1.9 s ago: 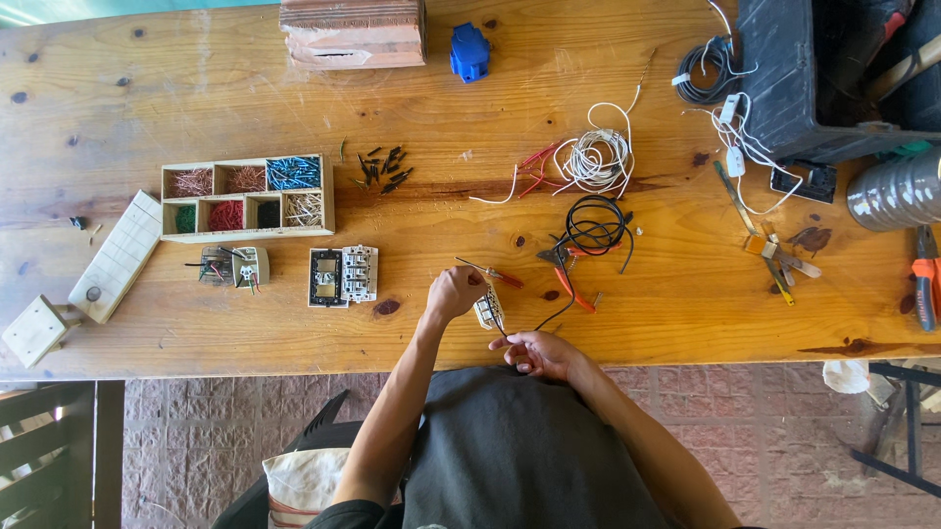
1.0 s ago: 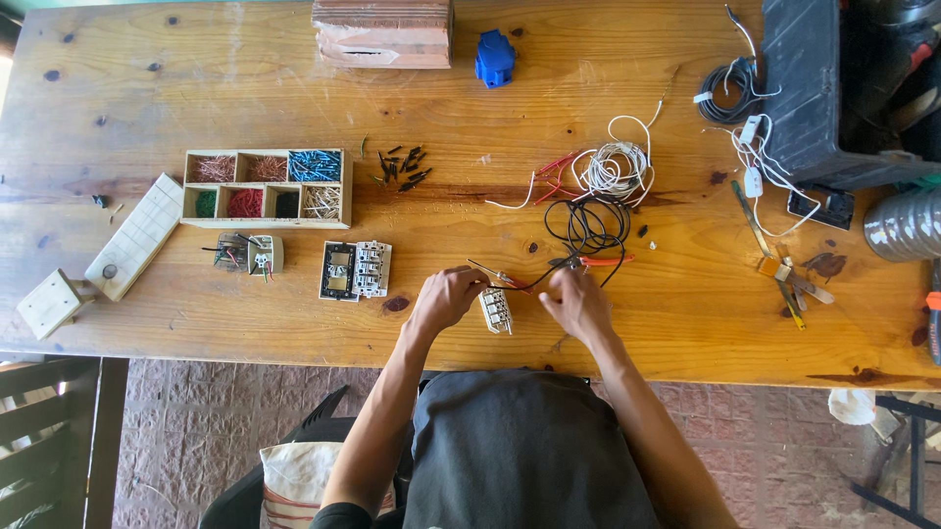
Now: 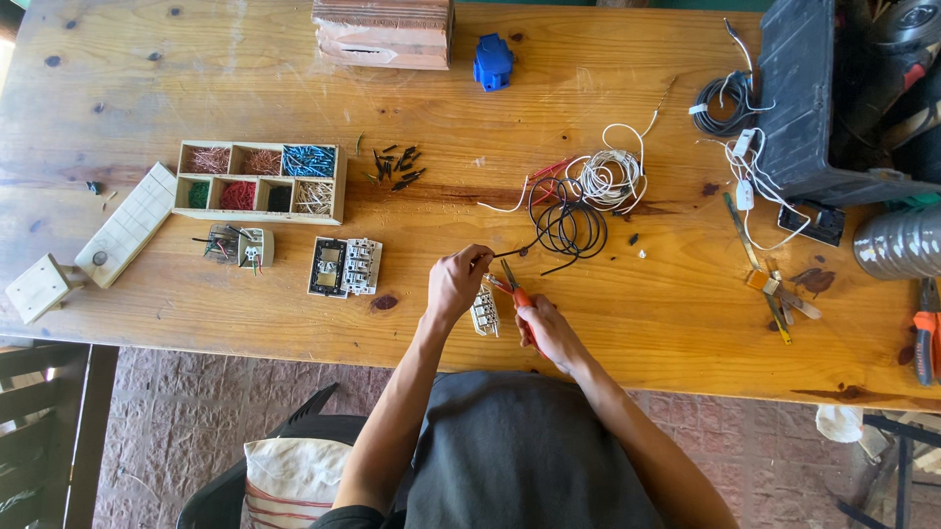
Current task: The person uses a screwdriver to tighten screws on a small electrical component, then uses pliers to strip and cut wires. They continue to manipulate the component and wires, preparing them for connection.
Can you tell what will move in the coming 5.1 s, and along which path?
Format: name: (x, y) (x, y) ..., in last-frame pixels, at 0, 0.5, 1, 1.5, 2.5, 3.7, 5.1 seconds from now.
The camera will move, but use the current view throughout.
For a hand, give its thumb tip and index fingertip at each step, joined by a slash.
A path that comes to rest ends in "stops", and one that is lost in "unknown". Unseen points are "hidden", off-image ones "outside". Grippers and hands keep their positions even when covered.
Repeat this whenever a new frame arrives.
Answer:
orange-handled cutting pliers: (520, 300) (526, 291) (524, 299) (519, 301) (529, 297) (510, 303) (482, 324)
short piece of black wire: hidden hidden hidden hidden (499, 263) (476, 270) (463, 291)
left hand: (489, 258)/(489, 257) (489, 263)/(490, 260) (492, 266)/(494, 263) (498, 268)/(500, 272) (501, 259)/(509, 266) (472, 258)/(481, 263) (464, 287)/(460, 308)
right hand: (517, 306)/(513, 308) (515, 311)/(517, 299) (516, 325)/(516, 314) (509, 322)/(512, 317) (509, 321)/(509, 307) (486, 332)/(485, 314) (477, 354)/(479, 336)

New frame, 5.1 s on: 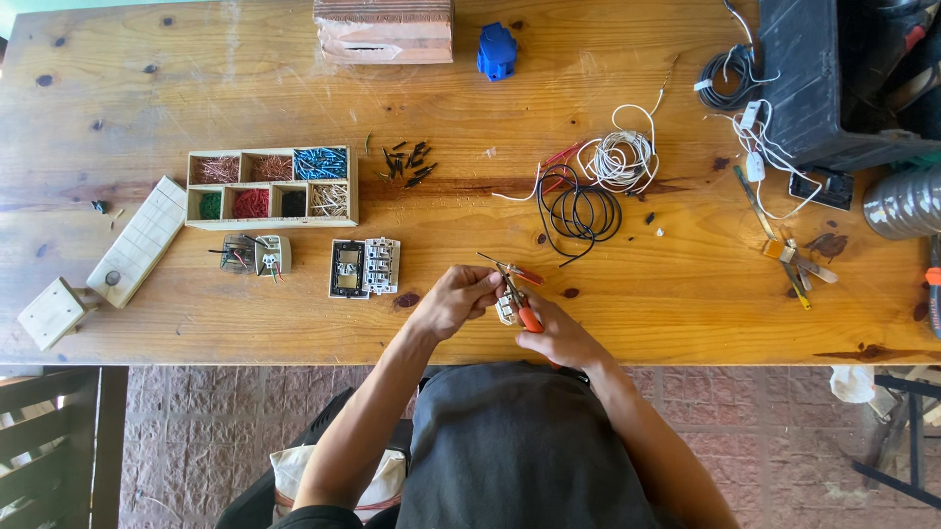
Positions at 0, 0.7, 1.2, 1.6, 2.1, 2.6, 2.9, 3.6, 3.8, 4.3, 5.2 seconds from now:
orange-handled cutting pliers: (523, 310) (531, 302) (544, 313) (532, 292) (545, 300) (533, 291) (519, 286) (545, 291) (538, 290) (534, 288) (542, 298)
short piece of black wire: (500, 279) (513, 263) (521, 287) (511, 256) (518, 272) (504, 258) (508, 262) (516, 271) (508, 259) (511, 255) (515, 271)
left hand: (500, 275)/(499, 296) (507, 277)/(508, 279) (514, 290)/(511, 300) (497, 269)/(508, 259) (516, 267)/(516, 282) (503, 269)/(505, 277) (493, 274)/(497, 262) (513, 277)/(503, 287) (513, 260)/(519, 280) (511, 260)/(513, 279) (506, 274)/(502, 283)
right hand: (519, 341)/(519, 323) (518, 328)/(520, 316) (541, 331)/(537, 312) (524, 321)/(524, 307) (544, 321)/(532, 304) (527, 315)/(512, 296) (516, 307)/(516, 298) (534, 312)/(515, 294) (530, 313)/(521, 297) (532, 312)/(528, 299) (523, 324)/(521, 304)

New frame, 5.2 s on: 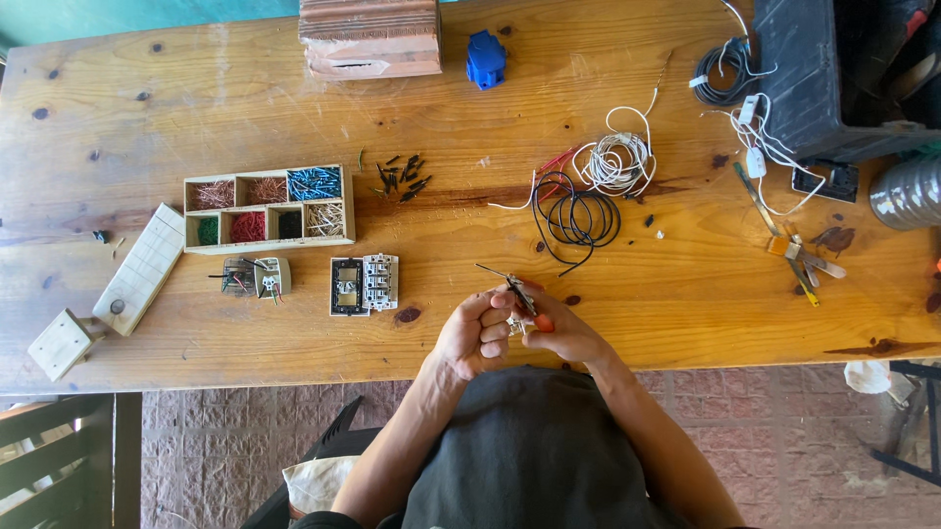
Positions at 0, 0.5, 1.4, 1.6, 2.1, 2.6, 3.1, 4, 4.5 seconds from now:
orange-handled cutting pliers: (537, 314) (532, 314) (525, 303) (527, 298) (510, 300) (525, 307) (528, 311) (521, 307) (530, 308)
short piece of black wire: (509, 287) (509, 275) (506, 268) (506, 265) (496, 262) (498, 269) (502, 271) (494, 270) (500, 276)
left hand: (500, 290)/(496, 300) (500, 284)/(497, 297) (498, 274)/(498, 287) (494, 269)/(493, 285) (479, 292)/(496, 269) (495, 281)/(501, 289) (499, 283)/(504, 299) (498, 287)/(496, 282) (499, 276)/(502, 291)
right hand: (519, 341)/(516, 321) (517, 350)/(514, 321) (508, 333)/(513, 307) (507, 331)/(513, 306) (504, 329)/(507, 303) (517, 342)/(500, 300) (521, 340)/(511, 318) stops

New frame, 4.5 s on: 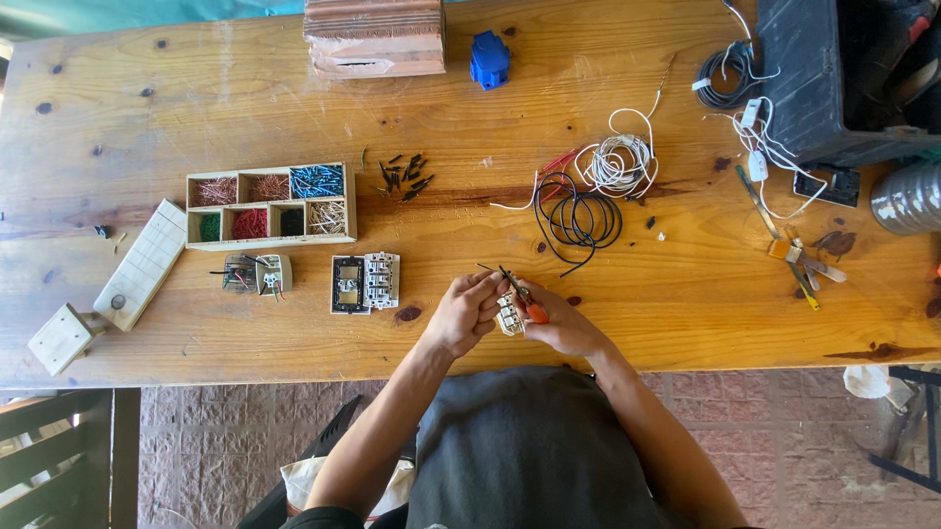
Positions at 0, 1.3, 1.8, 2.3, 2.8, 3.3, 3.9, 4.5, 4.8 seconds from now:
orange-handled cutting pliers: (531, 307) (528, 309) (528, 310) (583, 289) (549, 301) (562, 303) (567, 347) stops
short piece of black wire: (501, 275) (498, 272) (505, 270) (445, 266) (493, 285) (508, 311) (517, 316) (512, 305) (517, 303)
left hand: (501, 275)/(504, 290) (500, 281)/(503, 291) (504, 276)/(506, 289) (440, 263)/(449, 286) (485, 290)/(504, 305) (502, 311)/(519, 334) (514, 313)/(523, 331) (506, 300)/(518, 327) (517, 304)/(529, 330)
right hand: (526, 333)/(516, 315) (515, 334)/(516, 321) (510, 335)/(514, 316) (575, 300)/(577, 280) (541, 302)/(554, 269) (550, 302)/(563, 271) (523, 308)/(520, 297) (517, 309)/(513, 294) (529, 304)/(523, 300)

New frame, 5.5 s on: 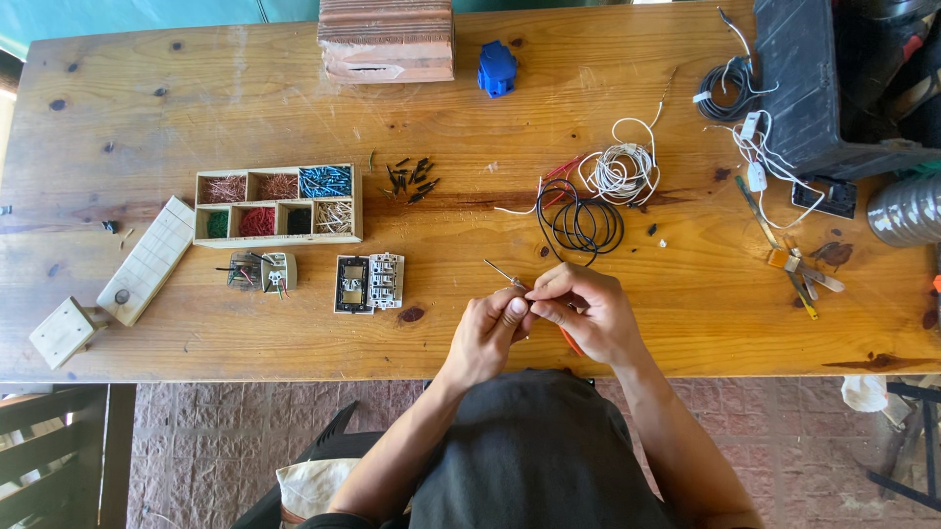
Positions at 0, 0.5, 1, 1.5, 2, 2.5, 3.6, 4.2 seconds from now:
short piece of black wire: (525, 298) (533, 294) (534, 288) (533, 285) (534, 290) (520, 278) (517, 283) (514, 302)
left hand: (524, 299)/(529, 331) (533, 296)/(531, 313) (531, 293)/(530, 299) (529, 290)/(529, 294) (535, 292)/(533, 304) (511, 283)/(506, 276) (515, 287)/(508, 277) (494, 283)/(492, 286)
right hand: (532, 306)/(530, 297) (542, 291)/(539, 287) (549, 284)/(545, 285) (541, 286)/(541, 279) (542, 290)/(542, 288) (556, 283)/(554, 276) (513, 307)/(508, 301) (526, 323)/(522, 325)

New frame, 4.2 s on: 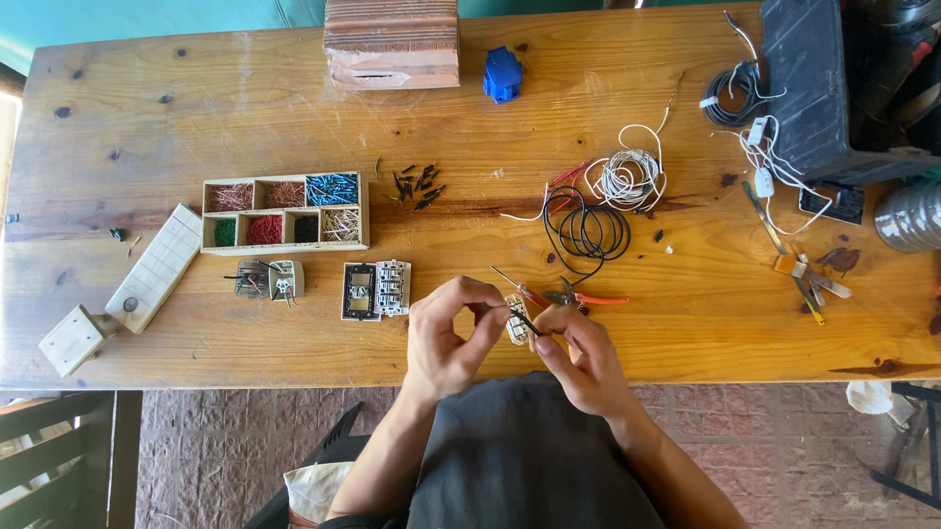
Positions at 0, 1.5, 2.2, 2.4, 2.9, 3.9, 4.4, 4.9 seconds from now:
orange-handled cutting pliers: (579, 301) (579, 301) (579, 301) (579, 301) (572, 306) (537, 315) (537, 311) (539, 306)
short piece of black wire: (525, 322) (552, 343) (553, 350) (552, 337) (503, 264) (513, 273) stops
left hand: (505, 306)/(503, 308) (526, 336)/(538, 321) (553, 360)/(560, 346) (552, 348)/(551, 332) (498, 282)/(503, 281) (508, 282)/(502, 283) (509, 290)/(506, 273) (507, 286)/(503, 264)
right hand: (536, 341)/(531, 343) (565, 373)/(548, 379) (557, 372)/(542, 386) (555, 365)/(534, 374) (551, 303)/(560, 296) (523, 320)/(525, 320) (523, 323)/(527, 311) (524, 319)/(527, 306)

